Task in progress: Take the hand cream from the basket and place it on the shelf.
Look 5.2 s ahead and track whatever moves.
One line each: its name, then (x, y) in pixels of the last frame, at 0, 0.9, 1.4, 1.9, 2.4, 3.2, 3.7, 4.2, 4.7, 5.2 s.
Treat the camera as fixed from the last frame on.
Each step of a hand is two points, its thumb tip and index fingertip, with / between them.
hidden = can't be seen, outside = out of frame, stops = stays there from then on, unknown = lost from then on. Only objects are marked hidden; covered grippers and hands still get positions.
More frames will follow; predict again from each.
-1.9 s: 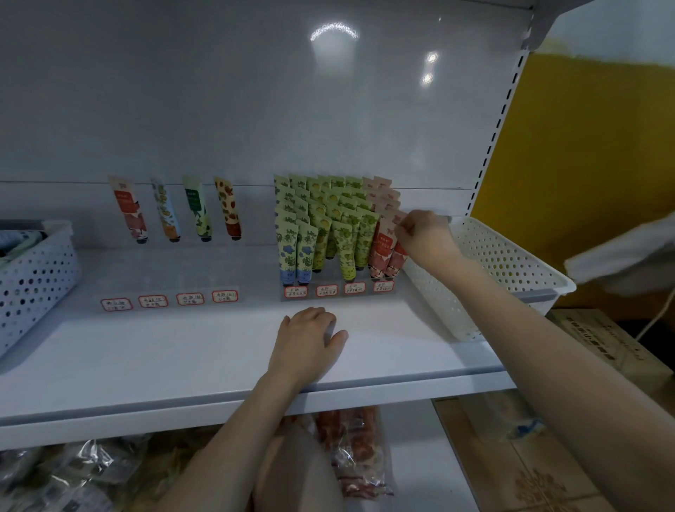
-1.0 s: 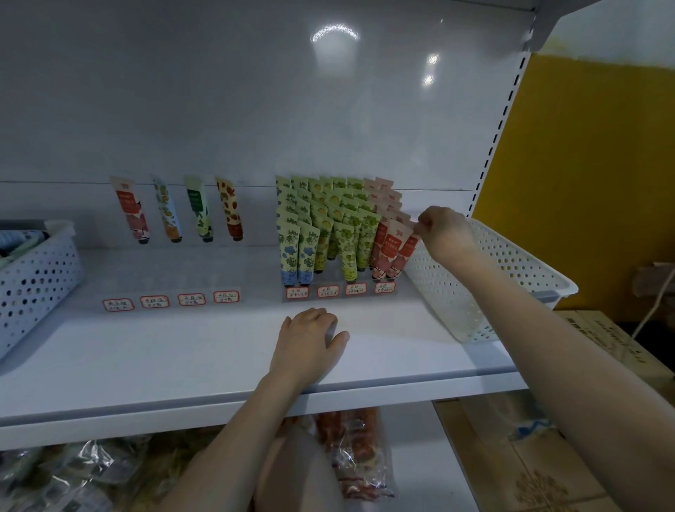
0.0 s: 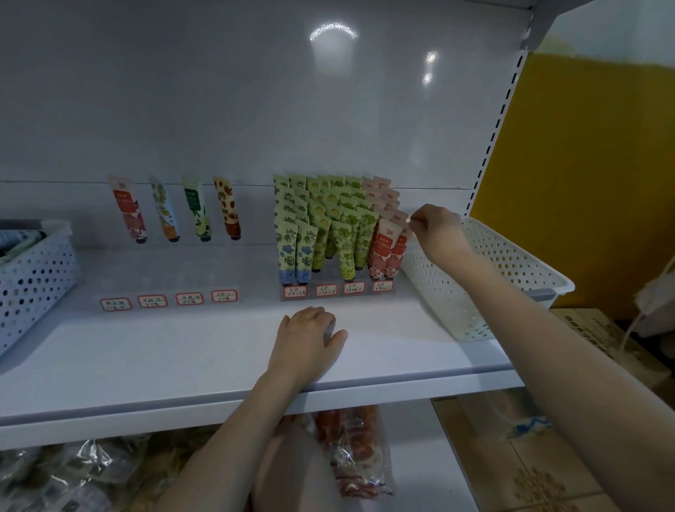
yellow-green hand cream tube: hidden hidden (478, 267) (497, 249) (516, 192) (544, 157) (379, 264) (372, 247) (335, 241) (332, 238)
green leaf-print hand cream tube: hidden hidden hidden hidden hidden (465, 160) (345, 195) (248, 270) (246, 280) (255, 280)
yellow-green hand cream tube: hidden (501, 288) (493, 302) (475, 263) (458, 255) (449, 163) (318, 205) (229, 282) (226, 291) (236, 291)
left hand: (343, 325)/(333, 326) (485, 288)/(479, 279) (466, 294)/(489, 299) (469, 277)/(470, 265) (447, 270)/(442, 256) (485, 166)/(475, 159) (370, 219)/(353, 200) (264, 279)/(256, 271) (261, 291)/(253, 285) (271, 289)/(264, 281)
right hand: (418, 214)/(415, 217) (477, 249)/(480, 257) (460, 269)/(470, 261) (477, 245)/(483, 246) (505, 202)/(511, 197) (521, 166)/(534, 151) (379, 258)/(373, 255) (377, 243)/(385, 243) (342, 237)/(353, 244) (341, 233)/(349, 242)

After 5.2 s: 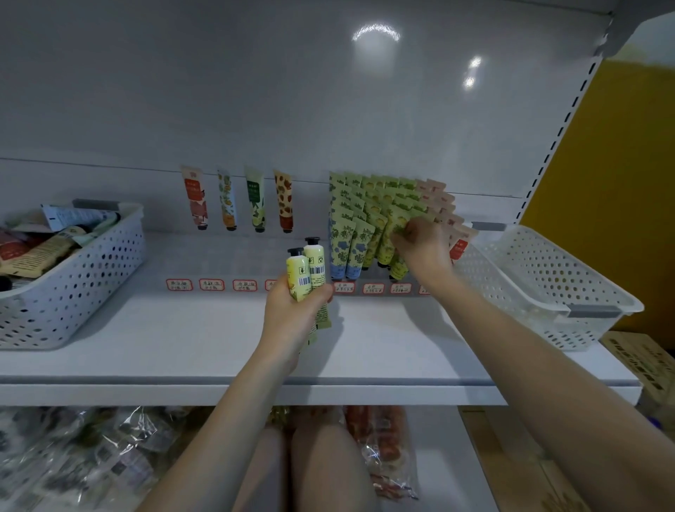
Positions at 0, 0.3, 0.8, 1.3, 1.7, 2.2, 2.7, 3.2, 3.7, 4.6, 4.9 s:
green leaf-print hand cream tube: (316, 272) (317, 270) (322, 270) (328, 270) (349, 280) (389, 309) (386, 326) (426, 301) (450, 256) (425, 252) (424, 250)
yellow-green hand cream tube: (299, 281) (302, 282) (304, 282) (308, 283) (313, 284) (306, 316) (291, 291) (309, 291) (302, 295) stops
left hand: (332, 282)/(324, 274) (336, 283)/(328, 275) (338, 282)/(329, 275) (340, 284)/(332, 275) (357, 289)/(345, 277) (337, 284)/(341, 291) (335, 289)/(316, 275) (350, 293)/(338, 290) (337, 298)/(326, 293) (333, 301)/(323, 294) (338, 299)/(327, 292)
right hand: (396, 233)/(405, 242) (391, 229)/(395, 238) (390, 229)/(396, 239) (389, 234)/(393, 243) (396, 202)/(394, 205) (400, 256)/(395, 248) (398, 319)/(392, 302) (402, 301)/(399, 291) (431, 255)/(434, 271) (422, 258)/(420, 265) (419, 255)/(420, 262)

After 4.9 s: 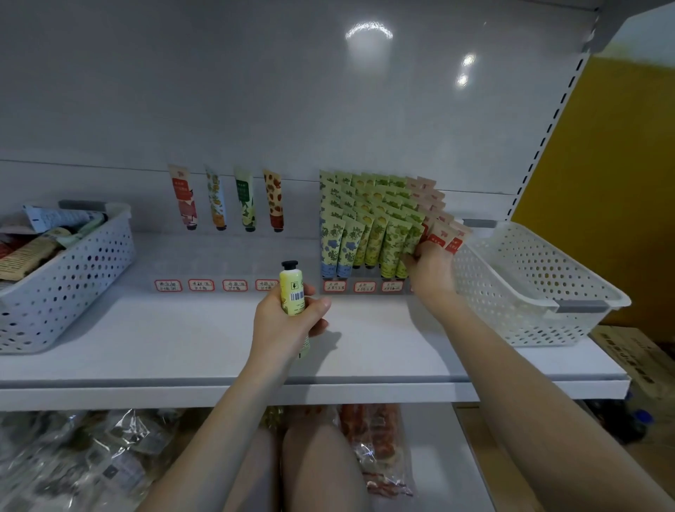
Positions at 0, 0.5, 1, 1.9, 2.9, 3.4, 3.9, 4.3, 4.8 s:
yellow-green hand cream tube: (293, 297) (302, 293) (349, 297) (348, 322) (369, 244) (363, 245) stops
left hand: (327, 297)/(315, 291) (326, 292)/(321, 291) (365, 310)/(367, 303) (332, 286)/(339, 277) (337, 323)/(325, 337) (337, 323)/(324, 335) (337, 322)/(325, 337) stops
right hand: (410, 253)/(410, 260) (418, 252)/(415, 258) (350, 263)/(348, 258) (355, 337)/(349, 325) (364, 251)/(374, 247) (361, 257)/(371, 255) (360, 258)/(372, 257) (361, 258)/(370, 258) (366, 259)/(372, 250)

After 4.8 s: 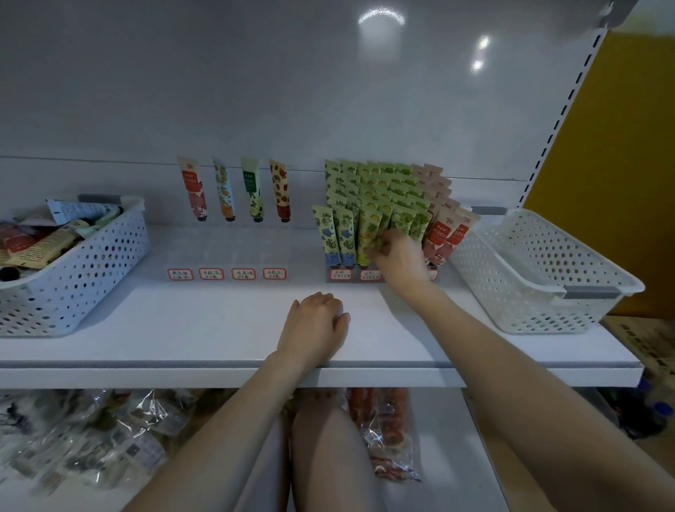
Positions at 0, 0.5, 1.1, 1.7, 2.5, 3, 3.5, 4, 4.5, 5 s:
yellow-green hand cream tube: hidden hidden hidden (568, 255) (473, 213) (390, 254) (417, 230) (386, 233) stops
left hand: (344, 308)/(334, 322) (452, 298)/(446, 291) (542, 303)/(533, 302) (544, 247)/(544, 244) (449, 214)/(443, 185) (368, 237)/(371, 211) (329, 291)/(321, 280) (327, 308)/(314, 319) stops
right hand: (370, 247)/(377, 238) (524, 208)/(521, 207) (530, 253)/(528, 253) (571, 195)/(565, 214) (477, 233)/(480, 215) (398, 275)/(403, 254) (415, 237)/(424, 243) (391, 236)/(395, 243) (390, 241)/(393, 250) (388, 242)/(389, 249)

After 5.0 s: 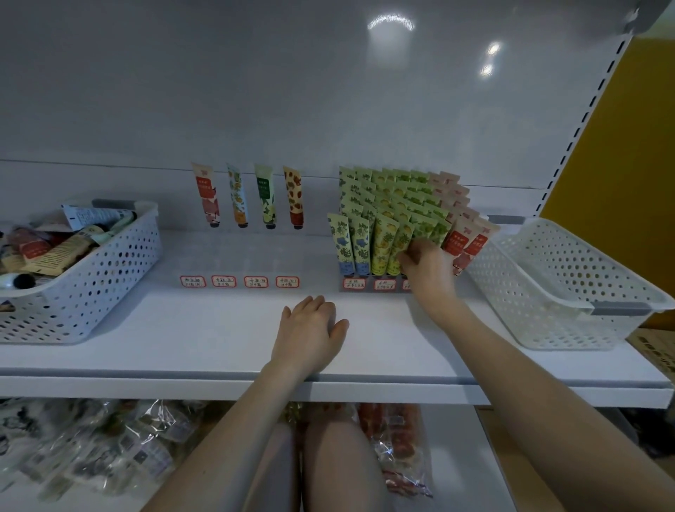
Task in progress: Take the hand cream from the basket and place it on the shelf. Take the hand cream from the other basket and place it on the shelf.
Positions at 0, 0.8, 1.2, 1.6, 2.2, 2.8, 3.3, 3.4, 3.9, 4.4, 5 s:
light blue orange-print hand cream tube: (93, 216) (93, 216) (93, 216) (93, 216) (93, 216) (93, 216) (93, 216) (93, 216) (84, 213) (84, 216) (96, 148)
pink and red hand cream tube: hidden hidden hidden hidden hidden hidden (11, 246) (11, 246) (11, 246) (19, 237) outside
left hand: (342, 316)/(328, 329) (339, 224)/(333, 200) (354, 222)/(355, 205) (349, 225)/(340, 199) (266, 314)/(260, 296) outside outside outside (43, 234)/outside (40, 251)/(12, 254) outside
right hand: (404, 252)/(405, 259) (415, 267)/(414, 269) (423, 275)/(422, 280) (423, 277)/(421, 281) (374, 293)/(374, 297) (117, 235)/(134, 231) (78, 207)/(89, 204) (83, 202)/(88, 198) (91, 218)/(85, 206) (87, 212)/(86, 204) (97, 119)/(105, 127)

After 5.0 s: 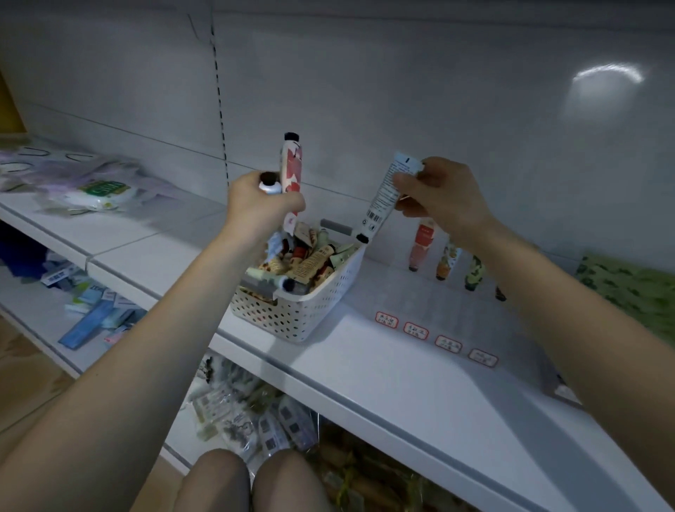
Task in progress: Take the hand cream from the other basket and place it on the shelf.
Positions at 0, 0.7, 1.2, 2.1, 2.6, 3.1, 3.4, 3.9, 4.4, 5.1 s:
light blue orange-print hand cream tube: (386, 196) (464, 256) (470, 262) (490, 292) (480, 263) (481, 258) (462, 249) (446, 257) stops
pink and red hand cream tube: (291, 177) (435, 271) (439, 290) (449, 321) (416, 276) (411, 270) (397, 259) (382, 251) stops
light blue hand cream tube with black cap: (273, 220) (398, 325) (399, 342) (410, 374) (394, 322) (392, 306) (384, 292) (372, 283) (374, 283) (378, 281)
left hand: (306, 202)/(296, 187) (458, 299)/(442, 269) (457, 314)/(447, 287) (467, 333)/(454, 317) (425, 300)/(419, 286) (419, 286)/(414, 281) (405, 275)/(399, 270) (392, 268)/(387, 262) (396, 264)/(387, 256) (400, 265)/(390, 259)
right hand: (396, 174)/(397, 180) (475, 210)/(464, 224) (479, 229)/(486, 229) (504, 261)/(519, 265) (493, 226)/(505, 230) (503, 223)/(497, 233) (485, 214)/(485, 228) (459, 217)/(458, 233) (454, 219)/(451, 233) (455, 221)/(451, 225)

